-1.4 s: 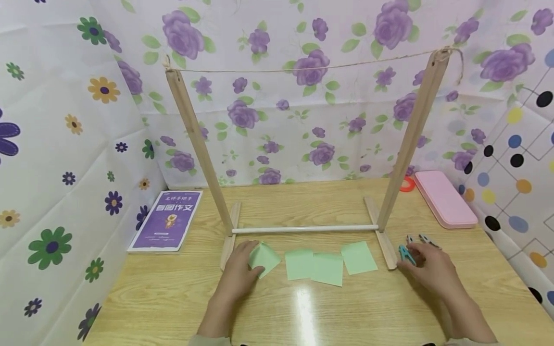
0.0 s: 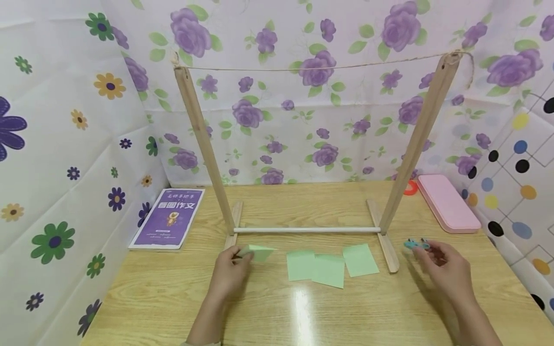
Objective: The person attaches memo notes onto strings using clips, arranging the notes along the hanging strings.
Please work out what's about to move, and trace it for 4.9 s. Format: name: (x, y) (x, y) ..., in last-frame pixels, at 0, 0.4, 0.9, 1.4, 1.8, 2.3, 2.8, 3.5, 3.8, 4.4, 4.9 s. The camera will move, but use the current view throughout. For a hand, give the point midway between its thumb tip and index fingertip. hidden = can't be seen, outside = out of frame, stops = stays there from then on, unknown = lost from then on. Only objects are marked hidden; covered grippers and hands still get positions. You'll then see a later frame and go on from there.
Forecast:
green memo note: (258, 253) (254, 242) (258, 223) (251, 202) (249, 185) (244, 169) (236, 151) (230, 130) (224, 124) (219, 114) (214, 104)
blue clothespin: (415, 245) (416, 240) (388, 223) (366, 203) (341, 174) (309, 144) (274, 103) (235, 47) (220, 55) (214, 68) (210, 71)
left hand: (251, 252) (248, 243) (242, 227) (235, 206) (233, 191) (230, 176) (221, 161) (214, 144) (208, 140) (201, 131) (196, 123)
right hand: (412, 243) (413, 234) (388, 220) (366, 199) (343, 169) (312, 138) (277, 91) (229, 29) (212, 40) (204, 54) (199, 58)

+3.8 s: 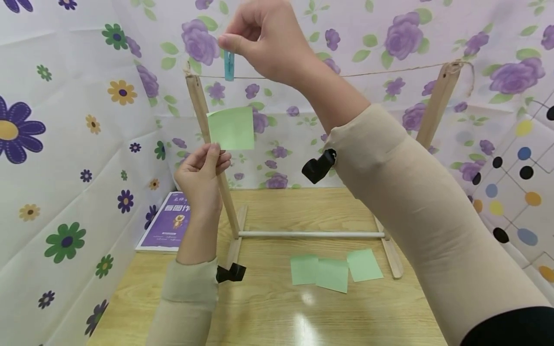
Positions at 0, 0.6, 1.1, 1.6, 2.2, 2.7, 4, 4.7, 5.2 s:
green memo note: (231, 129) (227, 119) (222, 110) (222, 110) (224, 112) (217, 119) stops
blue clothespin: (229, 63) (225, 76) (221, 78) (218, 82) (219, 86) stops
left hand: (216, 144) (210, 136) (205, 127) (205, 127) (206, 129) (214, 147) (278, 245) (292, 263) (282, 269)
right hand: (223, 49) (214, 63) (210, 66) (205, 71) (210, 42) (283, 130) (408, 232) (417, 257) (418, 257)

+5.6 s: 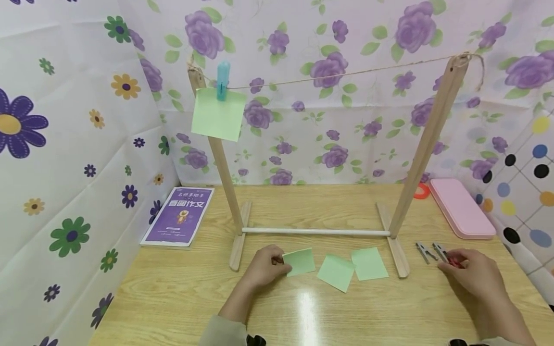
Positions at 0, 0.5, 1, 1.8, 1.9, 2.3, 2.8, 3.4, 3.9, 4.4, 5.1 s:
green memo note: (299, 262) (299, 265) (298, 264) (299, 264) (298, 265) (297, 251) (287, 215) (271, 179) (286, 162) (284, 141) (280, 132)
red clothespin: (454, 261) (459, 265) (459, 259) (459, 248) (456, 246) (448, 236) (435, 218) (400, 179) (372, 142) (318, 90) (283, 82)
left hand: (281, 265) (284, 266) (282, 266) (283, 266) (283, 266) (285, 253) (277, 220) (267, 187) (269, 168) (266, 153) (262, 145)

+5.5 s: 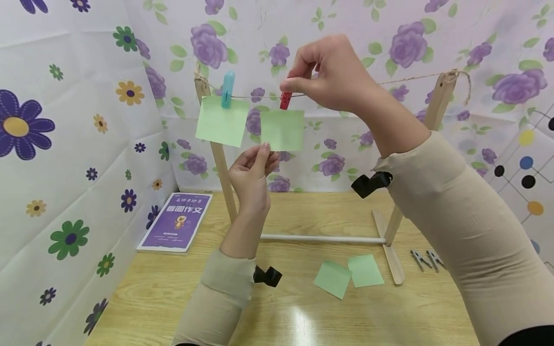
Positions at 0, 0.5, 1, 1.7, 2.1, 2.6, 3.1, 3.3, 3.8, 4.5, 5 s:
left hand: (265, 145) (267, 143) (269, 143) (268, 143) (268, 144) (270, 146) (270, 157) (272, 173) (287, 219) (313, 251) (323, 259)
right hand: (284, 90) (285, 93) (284, 95) (280, 97) (279, 97) (284, 80) (332, 142) (343, 169) (365, 209) (400, 231) (417, 241)

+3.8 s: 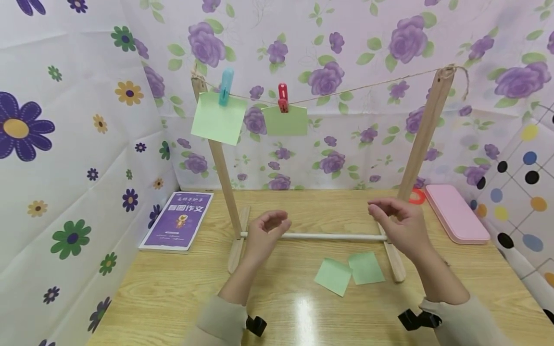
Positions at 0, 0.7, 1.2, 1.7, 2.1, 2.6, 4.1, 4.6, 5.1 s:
green memo note: (333, 277) (333, 277) (333, 277) (334, 275) (330, 275) (319, 261) (310, 222) (314, 210) (317, 191)
gray clothespin: hidden hidden hidden hidden (437, 255) (444, 259) (447, 227) (448, 203) (443, 179)
left hand: (286, 217) (313, 249) (322, 257) (322, 264) (315, 268) (308, 258) (299, 227) (298, 214) (300, 196)
right hand: (364, 207) (400, 228) (418, 238) (418, 246) (422, 251) (432, 257) (441, 230) (449, 205) (446, 179)

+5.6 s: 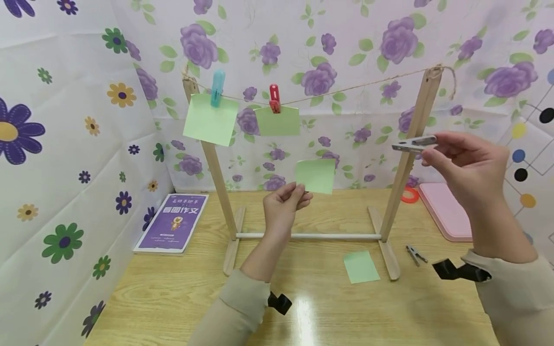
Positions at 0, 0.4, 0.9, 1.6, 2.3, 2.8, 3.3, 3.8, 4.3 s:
green memo note: (315, 176) (323, 166) (327, 159) (326, 148) (329, 140) (332, 133) (331, 133) (332, 134) (333, 128)
gray clothespin: (414, 145) (393, 113) (361, 81) (343, 89) (341, 98) (338, 101) (338, 105) (337, 105) (336, 98)
left hand: (299, 184) (306, 176) (309, 170) (309, 160) (311, 153) (314, 150) stops
right hand: (419, 147) (400, 114) (368, 75) (346, 77) (341, 87) (339, 91) (336, 94) (334, 103) (331, 94)

